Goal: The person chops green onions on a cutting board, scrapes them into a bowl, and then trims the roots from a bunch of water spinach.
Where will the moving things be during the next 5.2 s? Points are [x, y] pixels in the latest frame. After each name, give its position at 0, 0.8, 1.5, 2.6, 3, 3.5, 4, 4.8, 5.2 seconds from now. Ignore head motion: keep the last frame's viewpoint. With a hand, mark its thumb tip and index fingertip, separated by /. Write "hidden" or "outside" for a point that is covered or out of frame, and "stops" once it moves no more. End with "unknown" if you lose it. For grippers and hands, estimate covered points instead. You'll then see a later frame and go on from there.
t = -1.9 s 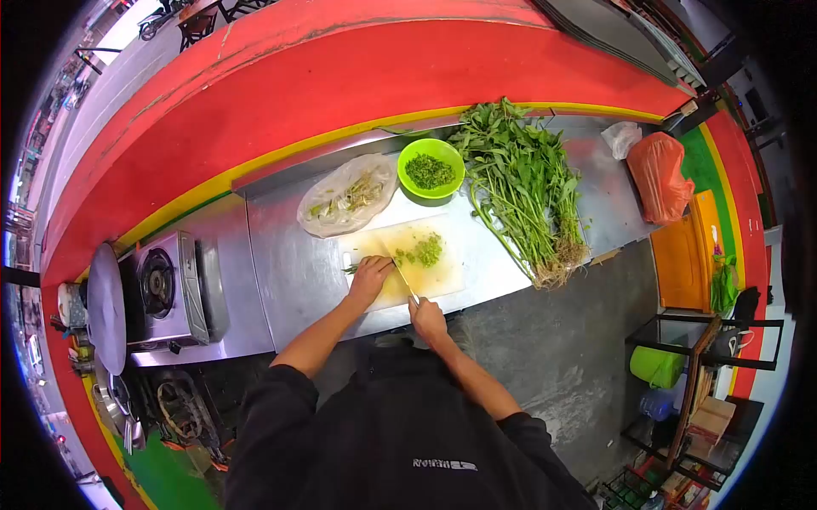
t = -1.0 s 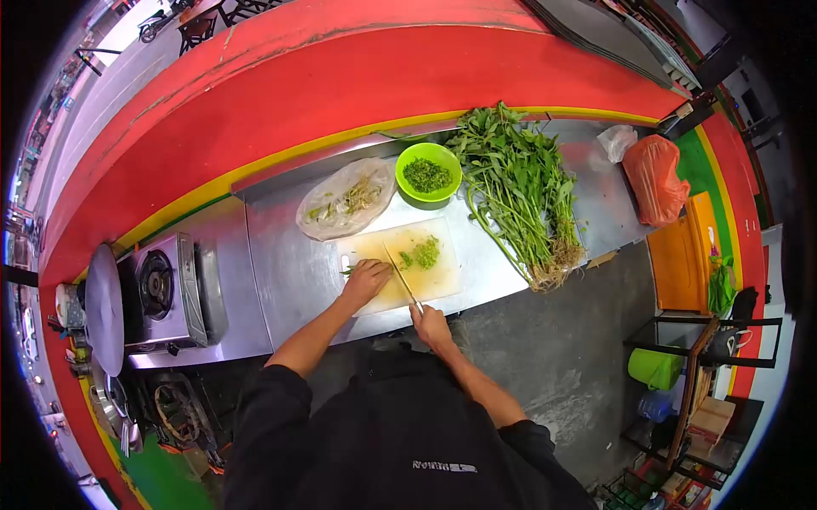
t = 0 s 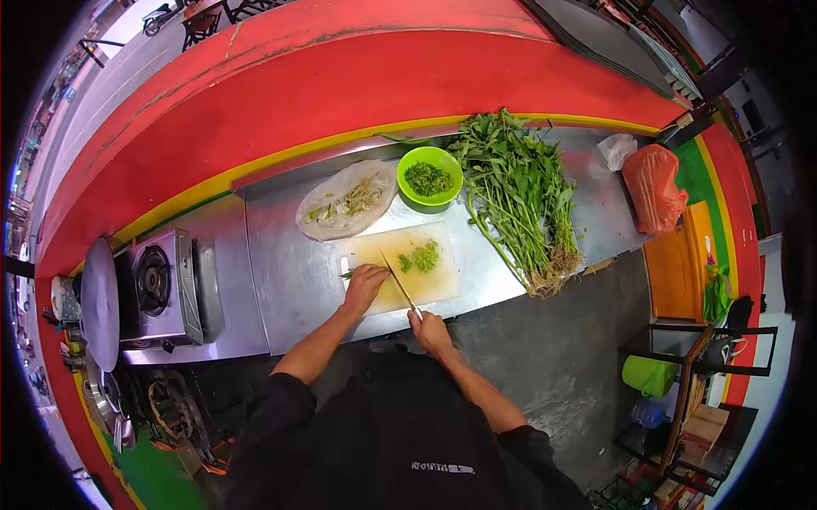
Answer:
right hand: [410, 309]/[419, 321] [406, 307]/[417, 317] [404, 300]/[414, 310] [400, 301]/[409, 311] [399, 298]/[410, 307] [400, 304]/[410, 315] [398, 303]/[408, 313] [397, 304]/[407, 318] [396, 300]/[406, 311]

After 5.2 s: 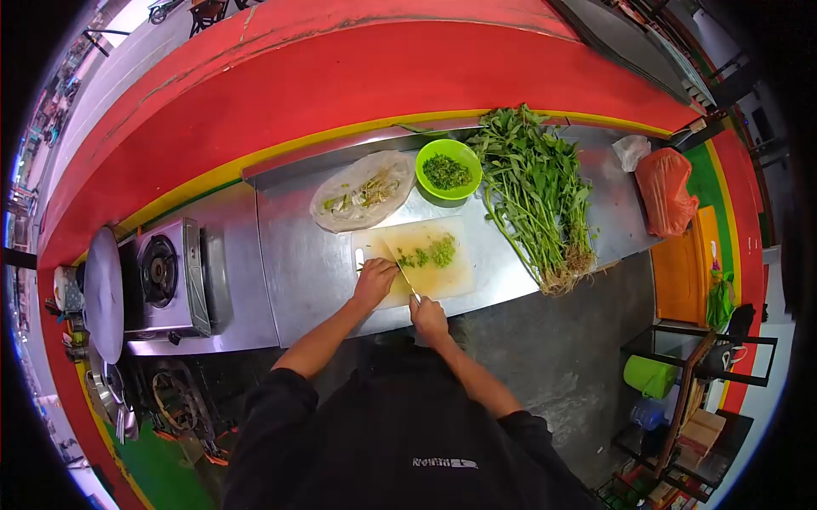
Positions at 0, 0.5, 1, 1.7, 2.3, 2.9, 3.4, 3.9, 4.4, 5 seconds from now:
kitchen knife: [402, 272] [419, 271] [414, 277] [408, 270] [411, 274] [409, 268] [407, 272] stops

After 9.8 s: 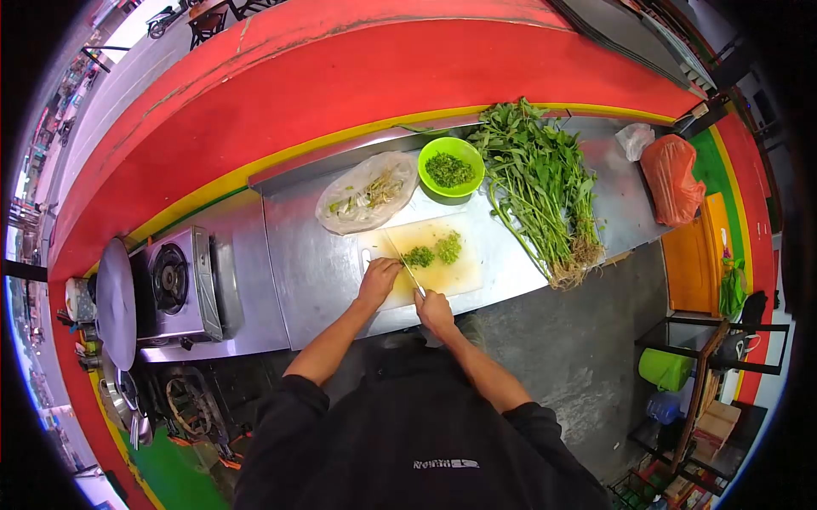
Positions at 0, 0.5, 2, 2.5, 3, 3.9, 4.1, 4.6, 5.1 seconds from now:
kitchen knife: [407, 266] [405, 269] [407, 272] [405, 265] [422, 273] [419, 285] [419, 288] [419, 287] [413, 281]
right hand: [413, 288]/[424, 296] [414, 291]/[424, 300] [416, 296]/[425, 307] [414, 285]/[425, 295] [428, 295]/[437, 303] [428, 306]/[437, 318] [426, 307]/[435, 318] [427, 306]/[435, 316] [420, 299]/[431, 310]

